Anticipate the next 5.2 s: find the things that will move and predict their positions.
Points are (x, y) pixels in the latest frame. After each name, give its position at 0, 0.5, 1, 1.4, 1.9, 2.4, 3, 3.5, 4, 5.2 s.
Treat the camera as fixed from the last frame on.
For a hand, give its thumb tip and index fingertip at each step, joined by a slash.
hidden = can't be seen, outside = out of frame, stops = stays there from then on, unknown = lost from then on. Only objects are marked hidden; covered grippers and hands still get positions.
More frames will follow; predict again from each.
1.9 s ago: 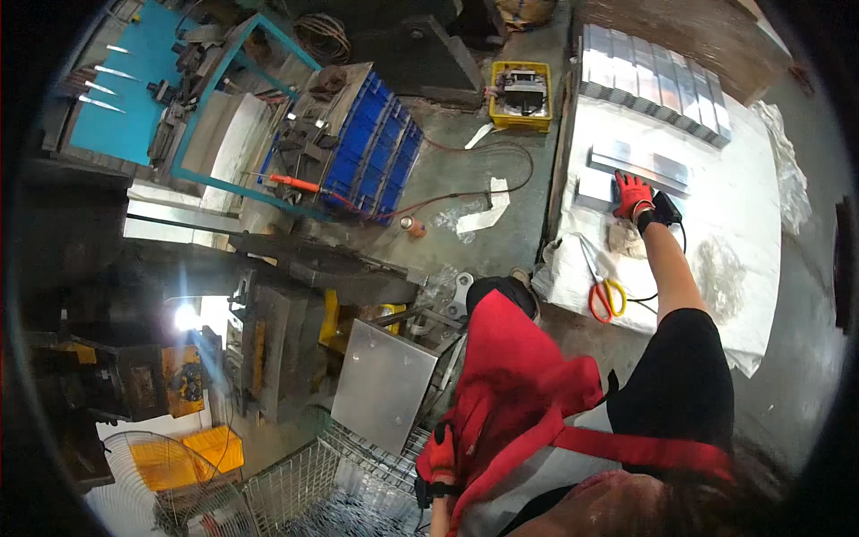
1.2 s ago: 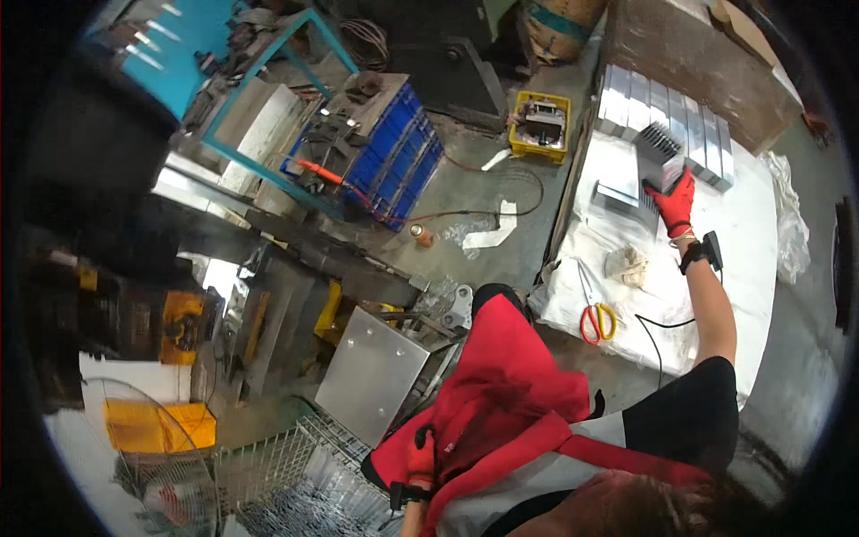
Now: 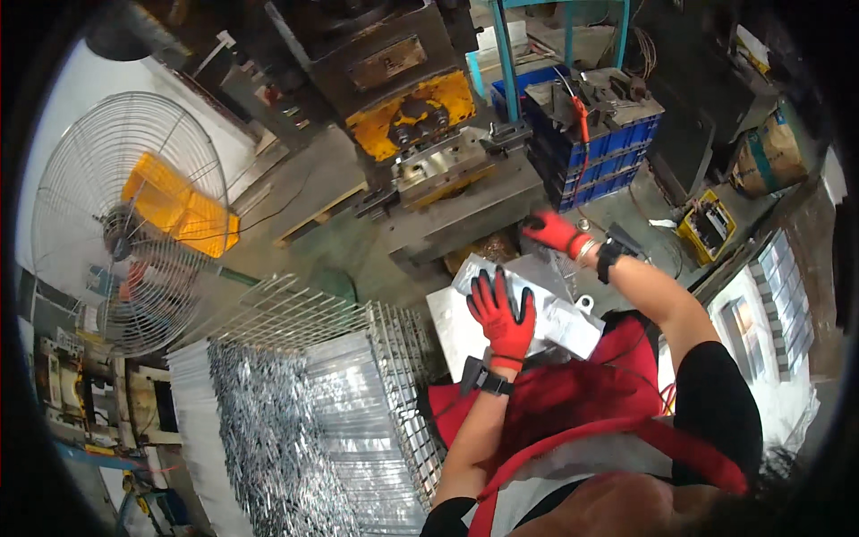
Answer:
stack of metal strips: (529, 307) (527, 307) (528, 306) (535, 300) (524, 319) (478, 351) (526, 319) (505, 315) (505, 318) (536, 318)
orange air blow gun: (580, 111) (588, 116) (697, 105) (730, 301) (641, 375) (561, 386) (637, 396) (609, 419) (576, 302) (655, 379)
left hand: (530, 296)/(499, 273) (541, 294)/(526, 280) (541, 282)/(515, 258) (572, 340)/(567, 338) (551, 352)/(561, 346) (462, 385)/(488, 373) (500, 323)/(538, 312) (475, 336)/(511, 319) (474, 343)/(515, 328) (524, 309)/(545, 296)
right hand: (521, 235)/(530, 219) (582, 119)/(593, 121) (684, 116)/(684, 104) (731, 310)/(727, 300) (651, 392)/(634, 374) (562, 399)/(565, 376) (630, 412)/(634, 386) (617, 426)/(617, 400) (580, 323)/(580, 305) (653, 395)/(657, 368)

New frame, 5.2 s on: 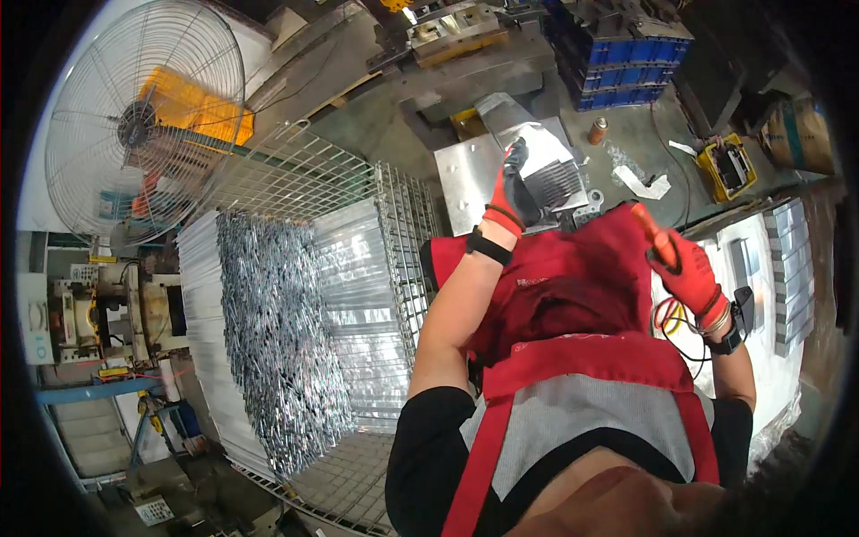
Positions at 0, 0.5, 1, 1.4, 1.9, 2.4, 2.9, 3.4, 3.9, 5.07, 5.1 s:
stack of metal strips: (534, 156) (532, 154) (527, 157) (502, 175) (490, 164) (489, 178) (480, 175) (490, 174) (479, 168) (524, 91) (524, 84)
orange air blow gun: (654, 234) (652, 239) (637, 243) (596, 184) (575, 175) (546, 237) (550, 156) (542, 192) (620, 249) (631, 246) (621, 252)
left hand: (521, 142)/(544, 137) (519, 142)/(540, 139) (509, 146)/(533, 141) (476, 202)/(509, 194) (509, 234)/(457, 196) (512, 249)/(460, 231) (510, 235)/(453, 219) (522, 240)/(462, 208) (468, 164)/(491, 159) (516, 80)/(533, 70) (519, 66)/(546, 68)
right hand: (653, 265)/(658, 238) (645, 278)/(649, 256) (637, 272)/(636, 246) (597, 211)/(593, 199) (588, 200)/(590, 182) (576, 259)/(567, 234) (565, 180)/(571, 165) (567, 207)/(560, 190) (629, 276)/(631, 245) (629, 269)/(635, 243) (623, 273)/(627, 247)

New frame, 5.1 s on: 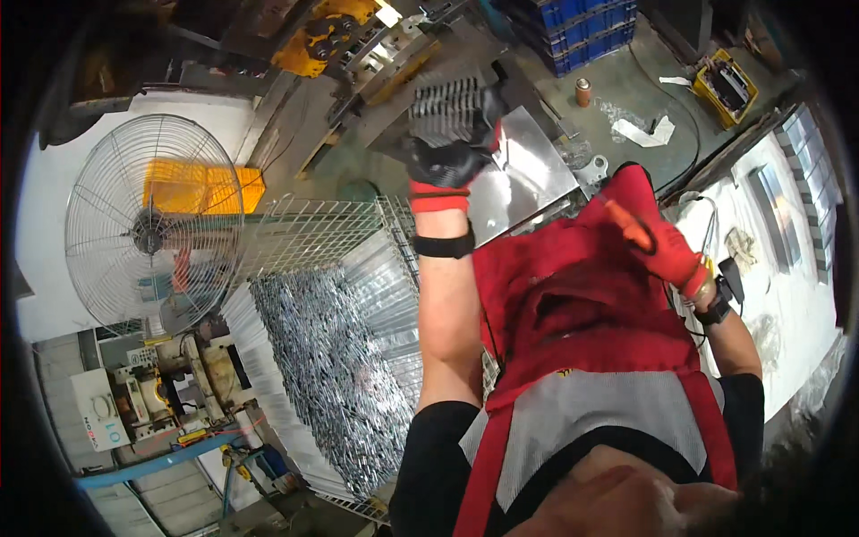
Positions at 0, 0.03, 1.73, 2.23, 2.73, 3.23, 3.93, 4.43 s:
stack of metal strips: (454, 114) (448, 111) (502, 187) (487, 154) (494, 167) (493, 164) (482, 188) (485, 188)
orange air blow gun: (628, 224) (618, 233) (476, 65) outside outside stops
red and yellow scissors: (698, 266) (698, 266) (698, 266) (698, 266) (698, 266) (698, 266) (703, 255) (719, 258)
left hand: (440, 108)/(456, 87) (433, 96)/(467, 82) (523, 248)/(482, 227) (514, 225)/(456, 196) (513, 236)/(460, 215) (512, 240)/(459, 211) (481, 236)/(488, 222) (504, 244)/(506, 230)
right hand: (629, 251)/(630, 221) (623, 256)/(624, 227) (483, 88)/(484, 66) outside outside (739, 194)/(739, 190) (696, 262)/(706, 255) (722, 265)/(720, 247)

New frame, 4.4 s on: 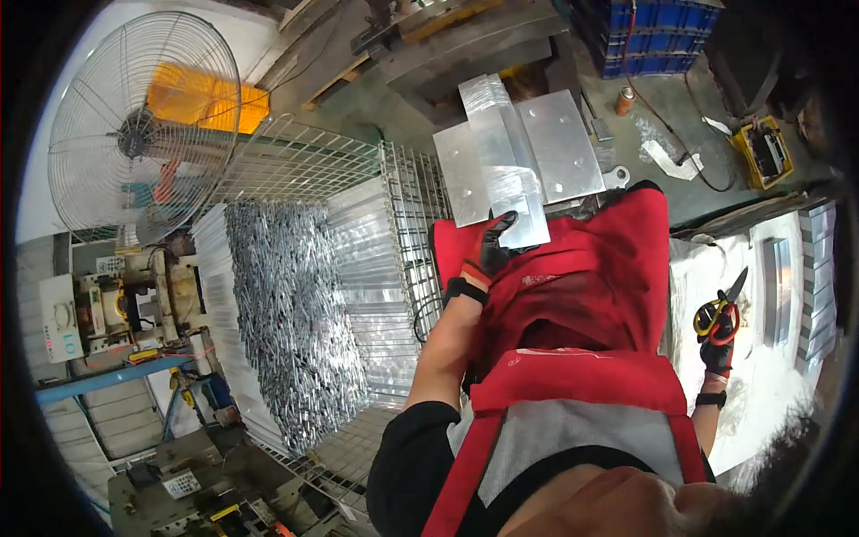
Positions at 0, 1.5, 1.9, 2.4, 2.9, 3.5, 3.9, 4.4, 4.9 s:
red and yellow scissors: (721, 310) (561, 262) (559, 254) (560, 248) (566, 212) (539, 171) (537, 166) (520, 150) (589, 140)
left hand: (510, 226)/(515, 212) (523, 240)/(522, 221) (523, 231)/(517, 210) (521, 230)/(513, 207) (524, 232)/(525, 216) (511, 224)/(523, 216) (519, 231)/(521, 217) (517, 229)/(512, 211) (518, 244)/(512, 221)
right hand: (720, 317)/(721, 299) (568, 255)/(554, 250) (563, 248)/(555, 244) (560, 244)/(552, 238) (569, 223)/(559, 206) (546, 148)/(534, 162) (535, 149)/(528, 148) (520, 128)/(511, 137) (589, 134)/(581, 137)

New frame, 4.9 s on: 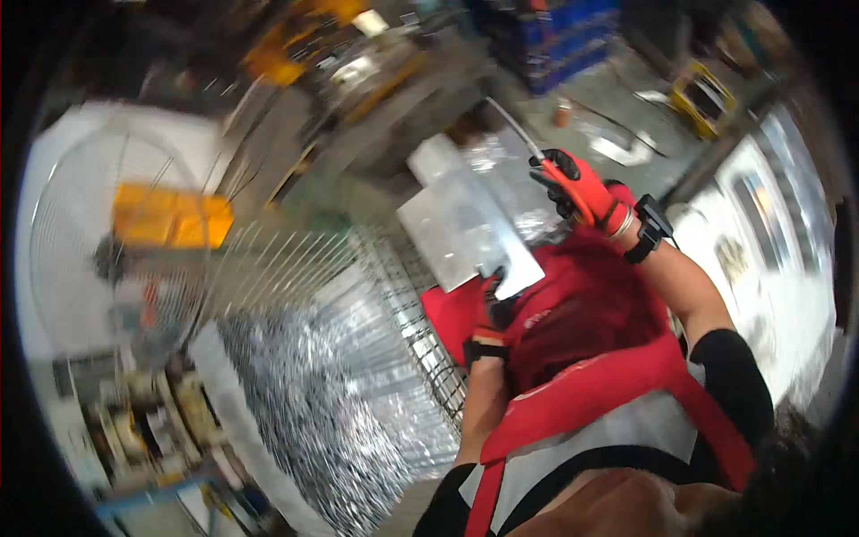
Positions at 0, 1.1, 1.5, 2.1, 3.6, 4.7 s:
stack of metal strips: (476, 219) (477, 228) (504, 248) (525, 243) (536, 234) (547, 234)
red and yellow scissors: (550, 170) (692, 268) stops
clear plastic wrap: hidden (467, 226) (490, 216) (506, 212) (440, 202) (440, 190)
left hand: (512, 288)/(499, 268) (482, 292)/(491, 279) (518, 318)/(501, 288) (534, 294)/(509, 274) (428, 222)/(430, 207) (432, 209)/(434, 189)
right hand: (547, 163)/(540, 168) (641, 197)/(633, 192) (516, 231)/(492, 229) (549, 222)/(532, 214) (550, 218)/(534, 208) (558, 221)/(542, 217)

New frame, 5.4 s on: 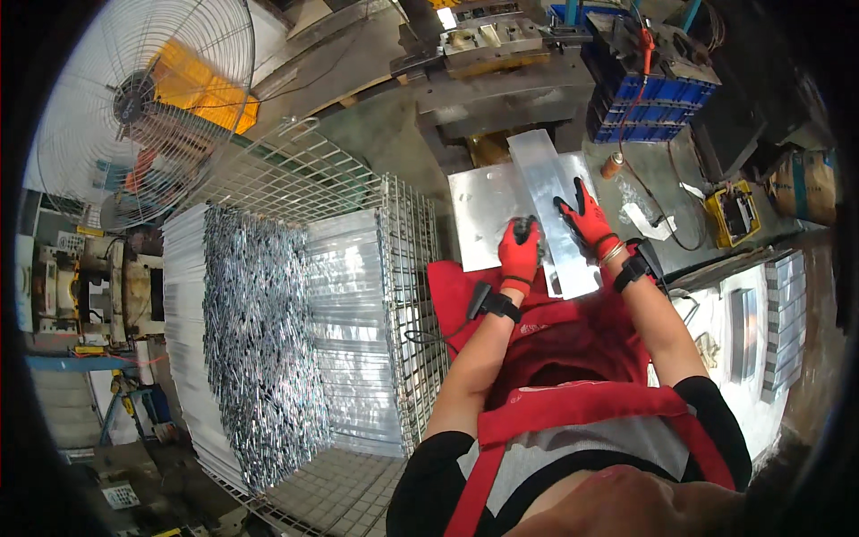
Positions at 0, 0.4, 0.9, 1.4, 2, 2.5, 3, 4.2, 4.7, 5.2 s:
clear plastic wrap: (534, 239) (502, 241) (552, 248) (629, 238) (606, 278) (632, 234) (571, 261) (691, 437) hidden hidden
left hand: (535, 226)/(529, 224) (482, 221)/(494, 212) (543, 231)/(550, 218) (544, 243)/(553, 235) (567, 266)/(583, 262) (543, 274)/(519, 224) (549, 260)/(548, 236) (575, 280)/(576, 258) (520, 268)/(521, 253) (571, 256)/(515, 234)
right hand: (559, 207)/(577, 181) (580, 212)/(593, 178) (582, 268)/(577, 214) (653, 247)/(649, 225) (627, 275)/(617, 263) (653, 244)/(649, 231) (602, 285)/(597, 248) (680, 443)/(688, 444) (713, 412)/(721, 409) (604, 259)/(610, 238)

